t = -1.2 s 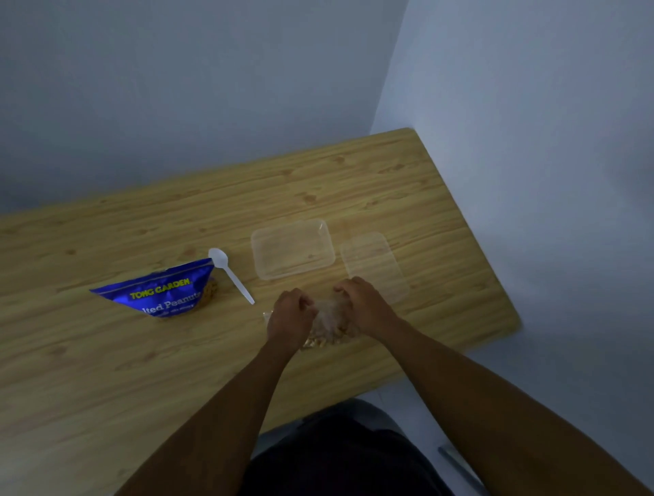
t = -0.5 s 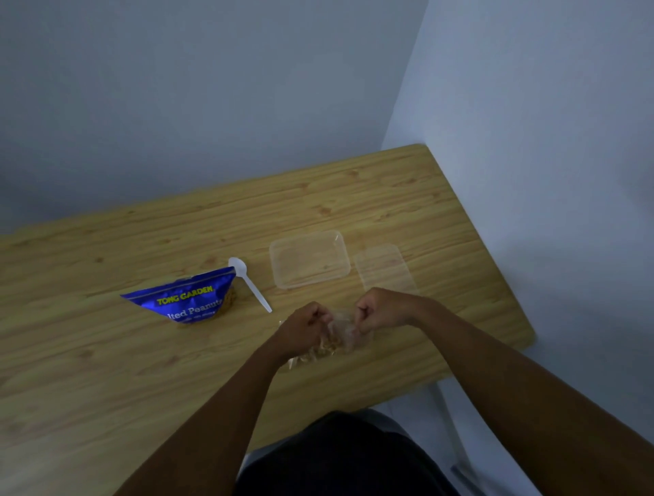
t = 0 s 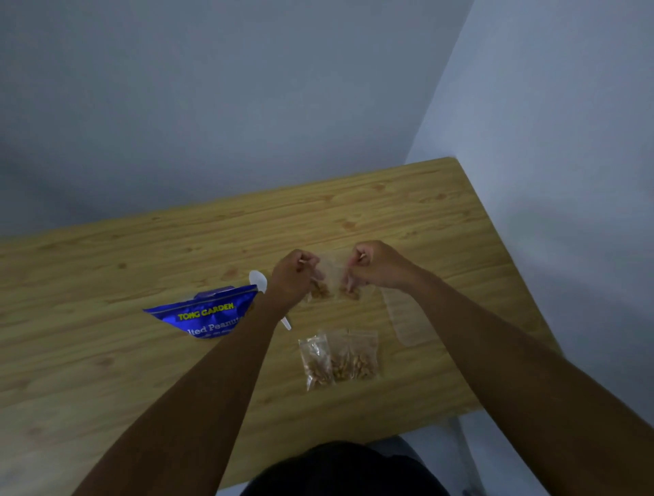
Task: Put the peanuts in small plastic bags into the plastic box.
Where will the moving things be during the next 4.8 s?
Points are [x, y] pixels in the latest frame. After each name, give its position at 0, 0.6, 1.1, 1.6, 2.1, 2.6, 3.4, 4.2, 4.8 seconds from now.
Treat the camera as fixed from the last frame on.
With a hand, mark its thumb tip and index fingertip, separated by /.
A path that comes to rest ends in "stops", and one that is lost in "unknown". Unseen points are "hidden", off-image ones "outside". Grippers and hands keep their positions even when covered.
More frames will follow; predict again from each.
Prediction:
pair of small clear peanut bags: [325, 360] [325, 360] [325, 360] [325, 360] [330, 363] [329, 358] [322, 275] [326, 281] [333, 286]
small clear bag of peanuts: [364, 355] [364, 355] [364, 355] [364, 355] [362, 359] [362, 360] [354, 277] [345, 283] [345, 284]
left hand: [314, 259]/[316, 264] [305, 268]/[306, 265] [322, 288]/[314, 286] [320, 354]/[318, 326] [316, 341]/[322, 335] [311, 342]/[325, 341] [315, 250]/[321, 257] [313, 276]/[320, 253] [322, 289]/[322, 279]
right hand: [351, 272]/[354, 273] [348, 270]/[340, 266] [345, 287]/[344, 287] [355, 343]/[355, 328] [356, 343]/[359, 335] [368, 346]/[365, 350] [354, 258]/[354, 266] [351, 276]/[347, 268] [353, 284]/[348, 278]

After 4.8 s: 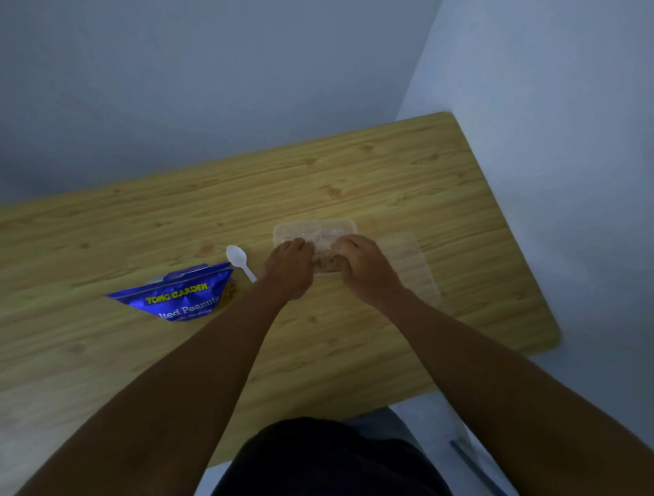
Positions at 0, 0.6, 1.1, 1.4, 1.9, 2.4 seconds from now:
pair of small clear peanut bags: [320, 256] [304, 256] [304, 256] hidden hidden hidden
clear plastic lid: [409, 272] [400, 273] [374, 232] [311, 251] stops
left hand: [308, 260]/[309, 249] [289, 290]/[290, 261] [279, 300]/[277, 267] [266, 296]/[261, 269] [280, 272]/[284, 271] [284, 271]/[275, 262]
right hand: [342, 254]/[336, 247] [376, 295]/[417, 270] [353, 262]/[390, 219] [331, 290]/[312, 214] [332, 281]/[307, 215] [331, 277]/[311, 213]

